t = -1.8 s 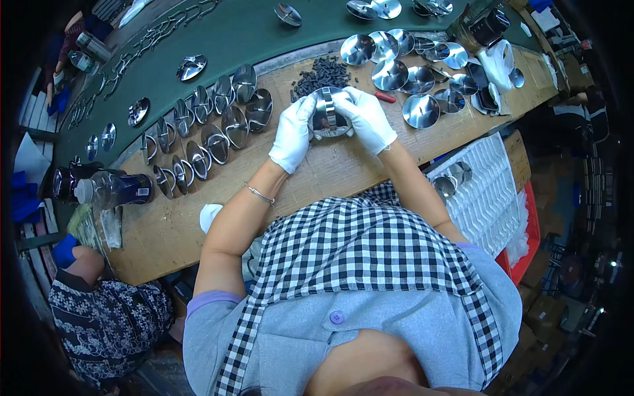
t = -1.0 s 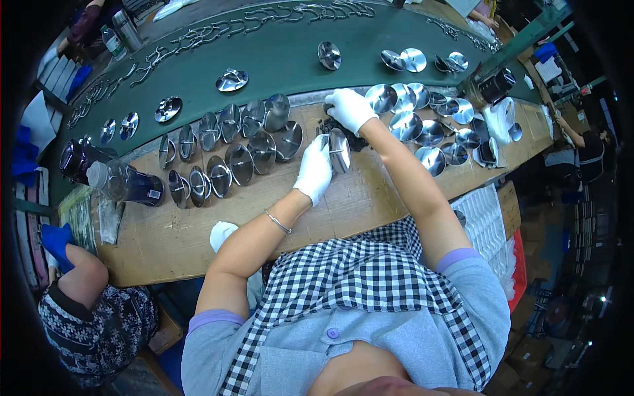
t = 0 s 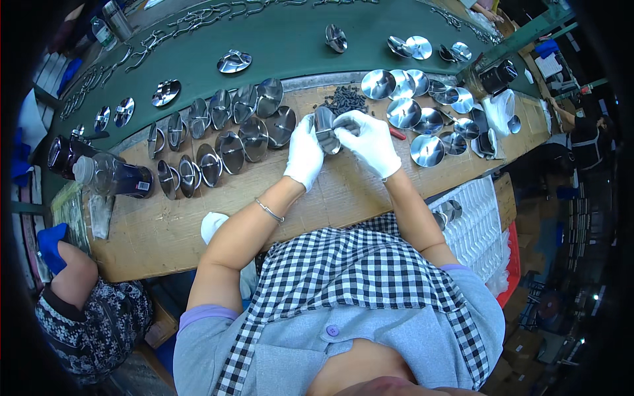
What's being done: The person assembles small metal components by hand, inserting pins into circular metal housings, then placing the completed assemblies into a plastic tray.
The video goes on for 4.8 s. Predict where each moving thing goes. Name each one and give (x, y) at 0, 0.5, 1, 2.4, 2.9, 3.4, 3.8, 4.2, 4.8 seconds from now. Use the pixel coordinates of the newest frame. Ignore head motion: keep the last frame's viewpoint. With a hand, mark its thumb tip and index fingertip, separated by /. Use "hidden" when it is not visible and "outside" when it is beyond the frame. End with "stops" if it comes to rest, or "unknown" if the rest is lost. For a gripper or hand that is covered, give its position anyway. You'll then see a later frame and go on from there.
round polished metal lid: (326, 131) (328, 130) (322, 48) (330, 36) stops
round polished metal lid: (235, 62) (235, 62) (235, 62) (348, 123) (340, 120) (343, 119) (346, 118) (357, 126) (352, 121)
left hand: (313, 121)/(324, 113) (315, 117)/(330, 111) (343, 121)/(351, 121) (325, 116)/(335, 125) (334, 120)/(339, 118) (333, 120)/(337, 117) (333, 120)/(336, 115) (346, 130)/(343, 124) (337, 122)/(340, 115)
right hand: (339, 131)/(338, 123) (344, 118)/(341, 110) (337, 47)/(331, 50) (364, 120)/(360, 121) (360, 127)/(356, 116) (356, 141)/(359, 114) (351, 148)/(347, 136) (353, 155)/(352, 149) (355, 150)/(351, 146)

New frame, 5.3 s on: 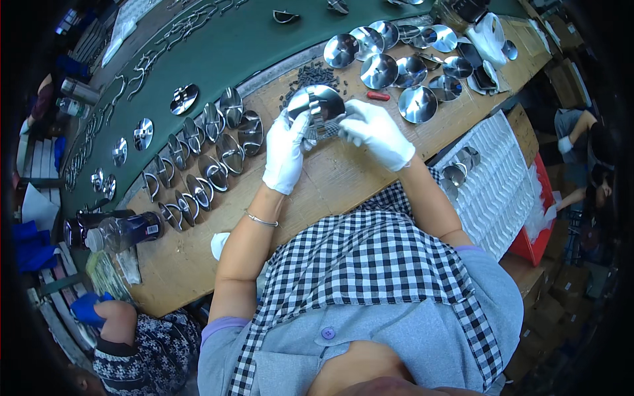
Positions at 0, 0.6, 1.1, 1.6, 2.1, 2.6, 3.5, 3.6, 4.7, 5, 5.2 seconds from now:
round polished metal lid: (316, 110) (297, 115) (303, 121) (304, 121) (283, 41) (272, 27) stops
round polished metal lid: (184, 99) (184, 99) (184, 99) (184, 99) (184, 99) (174, 95) (262, 130) (264, 132) (284, 147) stops
left hand: (306, 111)/(311, 105) (294, 111)/(295, 100) (290, 113)/(300, 103) (296, 115)/(300, 103) (311, 108)/(315, 102) (315, 109)/(323, 109) (314, 111)/(313, 105) (313, 110)/(312, 104) (313, 112)/(319, 111) (313, 117)/(318, 112) (319, 124)/(323, 109)
right hand: (343, 123)/(336, 119) (329, 134)/(325, 125) (323, 125)/(320, 115) (316, 124)/(312, 114) (308, 37)/(305, 41) (210, 72)/(219, 55) (337, 99)/(337, 89) (337, 102)/(334, 96) (339, 120)/(335, 119) stops

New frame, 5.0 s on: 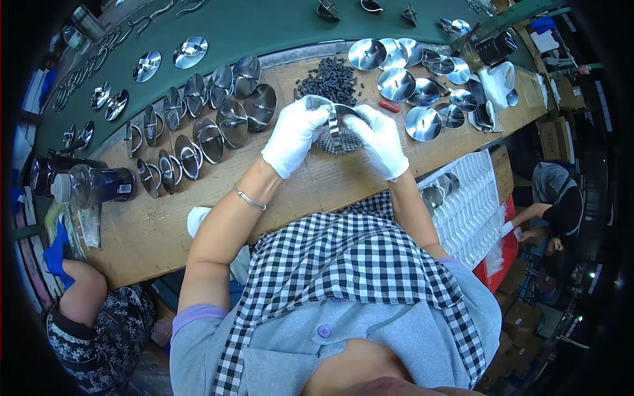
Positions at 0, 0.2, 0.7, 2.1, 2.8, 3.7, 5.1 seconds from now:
round polished metal lid: (336, 128) (337, 128) (345, 129) (334, 124) (337, 123) (346, 118) (311, 105)
left hand: (328, 109)/(333, 106) (334, 117)/(339, 104) (329, 103)/(339, 102) (304, 89)/(315, 106) (318, 99)/(324, 106) (319, 100)/(326, 108) (302, 100)/(315, 92)
right hand: (349, 120)/(344, 117) (351, 118)/(345, 117) (360, 110)/(349, 114) (334, 137)/(333, 119) (342, 129)/(338, 121) (359, 125)/(355, 117) (330, 114)/(325, 104)

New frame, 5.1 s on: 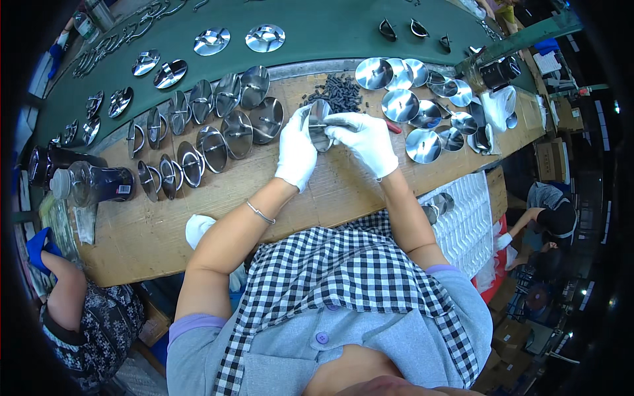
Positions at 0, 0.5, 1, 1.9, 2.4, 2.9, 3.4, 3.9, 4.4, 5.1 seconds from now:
round polished metal lid: (320, 126) (321, 125) (348, 25) (332, 22) stops
round polished metal lid: (265, 39) (265, 39) (265, 39) (339, 119) (323, 128) (312, 124) (318, 126) (315, 126) (318, 90) (324, 24)
round polished metal lid: (211, 41) (211, 41) (211, 41) (211, 41) (211, 41) (211, 41) (211, 41) (211, 41) (211, 41) (328, 114)
left hand: (307, 115)/(320, 108) (315, 116)/(325, 106) (324, 113)/(332, 109) (326, 110)/(329, 113) (317, 114)/(322, 106) (307, 112)/(322, 106) (306, 112)/(319, 106) (307, 107)/(318, 102) (328, 115)/(331, 109) (321, 105)/(323, 104)
right hand: (334, 131)/(329, 120) (344, 116)/(344, 104) (344, 37)/(341, 34) (370, 104)/(366, 97) (353, 79)/(351, 83) (343, 90)/(342, 86) (331, 130)/(326, 119) (337, 106)/(341, 113) (286, 21)/(291, 13) (358, 101)/(353, 99)

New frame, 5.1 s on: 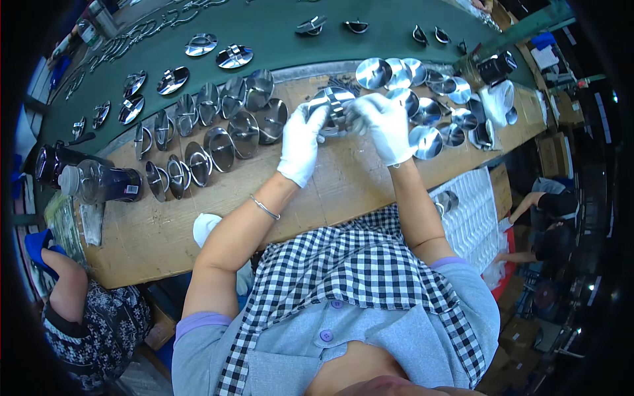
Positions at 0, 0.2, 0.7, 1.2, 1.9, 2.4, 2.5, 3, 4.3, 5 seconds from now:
round polished metal lid: (332, 109) (344, 115) (328, 126) (324, 127) (327, 126) (326, 124) (326, 123) (330, 122) (330, 27) (330, 27)
round polished metal lid: (235, 56) (235, 56) (235, 56) (235, 56) (235, 56) (235, 56) (235, 56) (235, 56) (337, 117) (328, 128)
left hand: (324, 107)/(326, 106) (318, 108)/(326, 116) (320, 116)/(326, 111) (315, 117)/(327, 111) (314, 118)/(326, 113) (309, 118)/(322, 113) (309, 118)/(322, 110) (319, 118)/(329, 109) (330, 110)/(332, 106) (318, 117)/(327, 112)
right hand: (360, 101)/(355, 100) (359, 114)/(354, 110) (349, 87)/(347, 83) (338, 77)/(327, 71) (342, 79)/(342, 71) (336, 130)/(330, 120) (334, 130)/(330, 119) (344, 114)/(346, 103) (355, 118)/(353, 105) (345, 87)/(346, 80)

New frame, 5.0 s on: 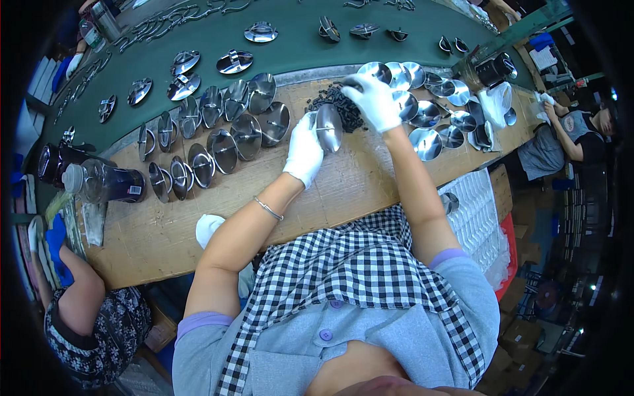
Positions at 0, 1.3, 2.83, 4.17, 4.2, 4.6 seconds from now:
round polished metal lid: (329, 129) (328, 129) (319, 121) (356, 38) stops
round polished metal lid: (261, 33) (261, 33) (261, 33) (307, 29) (305, 28) (345, 79)
left hand: (319, 119)/(328, 114) (327, 128)/(322, 112) (315, 116)/(319, 111) (361, 161)/(352, 132) (360, 157)/(352, 131) (333, 113)/(326, 108)
right hand: (345, 90)/(347, 83) (339, 134)/(334, 124) (339, 68)/(339, 74) (317, 31)/(323, 25) (316, 33)/(322, 30) (352, 99)/(351, 100)

